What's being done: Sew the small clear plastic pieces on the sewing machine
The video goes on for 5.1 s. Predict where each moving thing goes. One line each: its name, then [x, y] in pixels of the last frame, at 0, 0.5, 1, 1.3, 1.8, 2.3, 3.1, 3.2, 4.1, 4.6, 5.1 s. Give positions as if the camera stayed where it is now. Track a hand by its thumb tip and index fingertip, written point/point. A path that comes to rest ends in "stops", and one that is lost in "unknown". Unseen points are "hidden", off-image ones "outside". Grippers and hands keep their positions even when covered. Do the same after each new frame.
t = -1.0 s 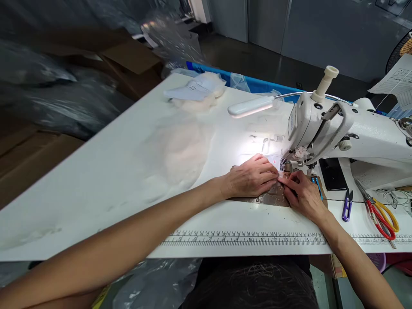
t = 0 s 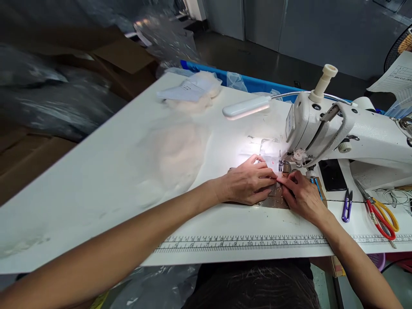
small clear plastic piece: [272, 167] [271, 164] [270, 162] [271, 163] [271, 162] [271, 161] [270, 161] [270, 160] [268, 156] [266, 155] [266, 153]
left hand: [271, 187]/[274, 187] [272, 180]/[273, 182] [274, 180]/[275, 180] [274, 181]/[275, 182] [273, 180]/[275, 179] [279, 176]/[273, 178] [275, 184]/[273, 183] [274, 184]/[272, 183] [271, 187]/[273, 178] [272, 187]/[273, 174] [273, 183]/[277, 164]
right hand: [284, 187]/[276, 179] [288, 182]/[281, 173] [286, 183]/[279, 173] [286, 183]/[279, 173] [291, 180]/[281, 174] [288, 182]/[279, 174] [288, 184]/[278, 177] [287, 186]/[276, 178] [284, 184]/[278, 173] [294, 170]/[288, 177] [300, 172]/[301, 168]

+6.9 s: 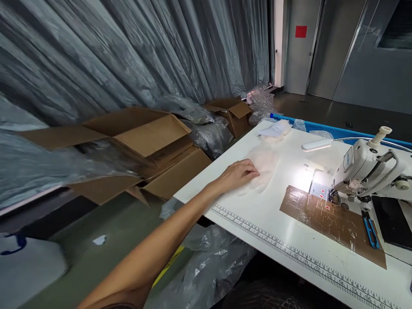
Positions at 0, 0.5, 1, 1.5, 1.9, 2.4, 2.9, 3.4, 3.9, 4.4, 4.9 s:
small clear plastic piece: [261, 168] [263, 169] [300, 203] [310, 205] [327, 228] [311, 205] [317, 214] [315, 214] [317, 210] [312, 198] [319, 205]
left hand: [259, 174]/[257, 178] [262, 162]/[260, 165] [302, 215]/[302, 217] [308, 189]/[306, 188] [338, 233]/[329, 230] [299, 188]/[300, 183] [319, 210]/[324, 215] [321, 200]/[317, 205] [317, 192]/[311, 194] [324, 181]/[322, 183] [321, 203]/[313, 207]

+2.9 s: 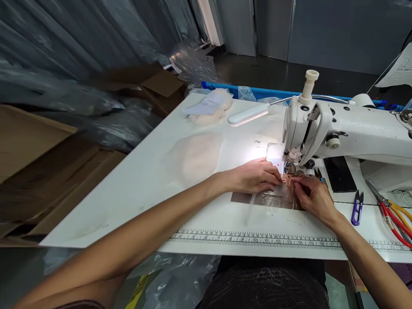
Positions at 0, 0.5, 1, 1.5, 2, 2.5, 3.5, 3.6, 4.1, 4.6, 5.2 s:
small clear plastic piece: [273, 192] [271, 193] [268, 191] [268, 177] [274, 183] [275, 186] stops
left hand: [275, 187]/[281, 190] [274, 177]/[273, 182] [265, 172]/[262, 175] [277, 156]/[277, 158] [273, 181]/[268, 187] [275, 190]/[275, 189] [273, 186]/[273, 189] [273, 185]/[273, 189] [274, 190]/[276, 192] stops
right hand: [296, 183]/[288, 180] [281, 189]/[279, 182] [272, 186]/[276, 192] [283, 184]/[282, 180] [288, 185]/[280, 178] [287, 202]/[275, 194] [292, 189]/[281, 184] [290, 195]/[278, 192] [290, 198]/[277, 198] [290, 190]/[277, 183] [295, 187]/[281, 178]

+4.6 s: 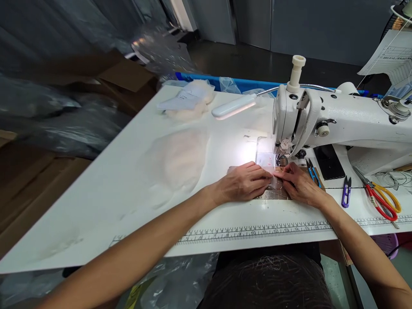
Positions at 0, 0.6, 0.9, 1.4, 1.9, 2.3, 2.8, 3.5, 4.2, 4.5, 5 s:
small clear plastic piece: [270, 179] [271, 179] [270, 179] [271, 180] [270, 178] [270, 178] [271, 173] [271, 170] [271, 170] [270, 168] [269, 165]
left hand: [268, 183]/[269, 184] [268, 185]/[269, 186] [268, 185]/[269, 185] [272, 194]/[273, 183] [269, 185]/[269, 177] [270, 183]/[272, 172] [271, 177]/[272, 167] [270, 175]/[273, 166] [272, 178]/[272, 166] [272, 178]/[272, 166] [270, 176]/[271, 172]
right hand: [283, 181]/[269, 176] [287, 178]/[273, 170] [287, 182]/[273, 179] [284, 187]/[270, 187] [285, 186]/[271, 186] [284, 186]/[271, 186] [284, 184]/[271, 178] stops

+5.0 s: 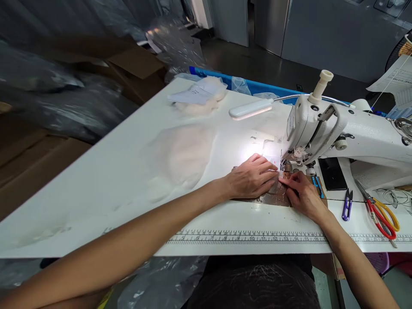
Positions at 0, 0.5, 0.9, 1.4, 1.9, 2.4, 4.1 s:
small clear plastic piece: [274, 170] [274, 171] [274, 170] [274, 170] [272, 165] [271, 163] [269, 156]
left hand: [274, 181]/[276, 177] [273, 185]/[274, 188] [274, 183]/[275, 186] [272, 186]/[275, 189] [271, 188]/[275, 187] [271, 187]/[274, 181] [276, 175]/[275, 165]
right hand: [288, 188]/[276, 181] [289, 188]/[277, 179] [289, 187]/[276, 178] [289, 188]/[276, 181] [288, 188]/[277, 179] [286, 185]/[277, 174] [296, 177]/[298, 181]

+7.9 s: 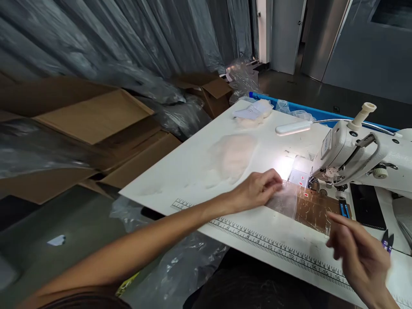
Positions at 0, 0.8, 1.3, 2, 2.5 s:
small clear plastic piece: [283, 198] [290, 192] [293, 192] [299, 199] [299, 197]
left hand: [282, 187]/[282, 188] [295, 164]/[294, 164] [305, 163]/[305, 163] [299, 203]/[302, 191] [303, 200]/[302, 201]
right hand: [325, 229]/[317, 212] [308, 198]/[309, 201] [314, 194]/[310, 196] [308, 203]/[306, 203] [317, 200]/[308, 196]

